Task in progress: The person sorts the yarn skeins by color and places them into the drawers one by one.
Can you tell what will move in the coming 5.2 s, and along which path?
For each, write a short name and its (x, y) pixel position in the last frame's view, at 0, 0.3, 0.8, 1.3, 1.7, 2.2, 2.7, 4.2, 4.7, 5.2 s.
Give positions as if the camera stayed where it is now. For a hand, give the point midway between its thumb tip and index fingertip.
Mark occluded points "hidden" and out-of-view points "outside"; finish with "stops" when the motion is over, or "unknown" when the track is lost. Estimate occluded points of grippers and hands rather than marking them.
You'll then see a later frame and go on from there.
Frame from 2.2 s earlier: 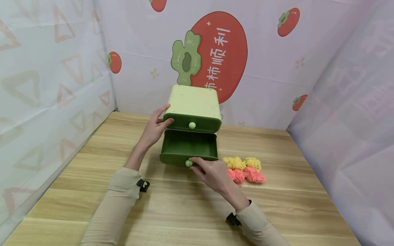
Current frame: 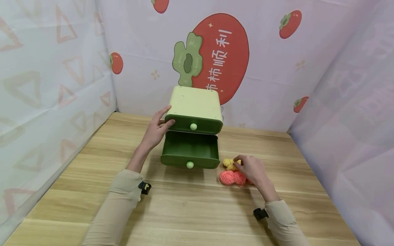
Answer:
long yellow yarn skein: (231, 164) (231, 164) (232, 165) (231, 161) (229, 155) (221, 147) (204, 143) (182, 152) stops
right hand: (235, 164) (235, 165) (236, 164) (237, 161) (236, 155) (229, 147) (212, 141) (197, 142) (212, 143) (226, 146)

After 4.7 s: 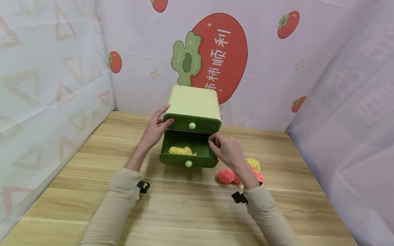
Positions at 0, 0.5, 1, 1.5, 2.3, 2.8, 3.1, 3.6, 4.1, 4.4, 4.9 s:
round yellow yarn skein: (253, 164) (253, 164) (253, 164) (253, 164) (252, 163) (253, 163) (253, 164) (252, 163) (251, 157) (246, 153) (234, 146)
right hand: (210, 142) (224, 145) (234, 147) (243, 153) (254, 164) (257, 166) (260, 170) (259, 169) (255, 159) (250, 155) (238, 149)

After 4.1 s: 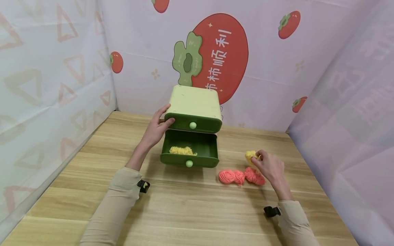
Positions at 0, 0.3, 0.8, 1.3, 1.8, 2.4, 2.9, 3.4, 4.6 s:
round yellow yarn skein: (252, 156) (247, 152) (235, 145) (219, 140) (201, 140) (197, 147) stops
right hand: (255, 159) (250, 155) (239, 149) (223, 143) (206, 143) (202, 144) (195, 157) (186, 168) (188, 153)

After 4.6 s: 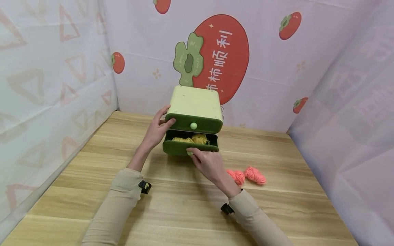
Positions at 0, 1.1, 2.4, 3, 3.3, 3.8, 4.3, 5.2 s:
green bottom drawer: hidden (188, 150) (188, 150) (188, 150) (188, 152) (188, 158) (188, 162) (187, 165)
left hand: (171, 112) (173, 121) stops
right hand: (189, 153) (191, 143) (189, 152) (189, 153) (189, 158) (188, 169) (187, 177) (185, 182)

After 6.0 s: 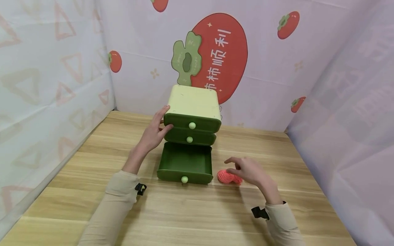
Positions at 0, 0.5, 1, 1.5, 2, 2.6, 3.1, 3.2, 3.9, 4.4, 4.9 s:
coral pink yarn skein: (230, 177) (230, 176) (231, 176) (230, 174) (227, 168) (213, 160) (194, 160) (191, 160) (176, 166) stops
right hand: (226, 169) (230, 176) (233, 178) (232, 176) (229, 171) (216, 164) (196, 161) (193, 162) (181, 162) (191, 160) (203, 160)

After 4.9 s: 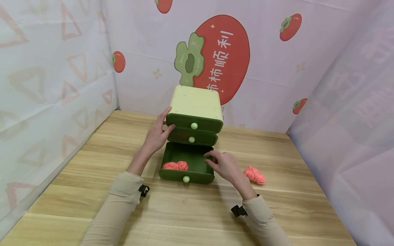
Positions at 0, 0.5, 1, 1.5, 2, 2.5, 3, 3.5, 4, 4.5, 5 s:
coral pink yarn skein: (255, 176) (255, 176) (255, 176) (255, 176) (253, 174) (255, 175) (253, 179) (253, 181) (249, 176) (229, 163) (210, 158)
right hand: (204, 160) (217, 162) (231, 164) (242, 166) (250, 171) (252, 177) (252, 182) (252, 182) (247, 176) (229, 166) (213, 163)

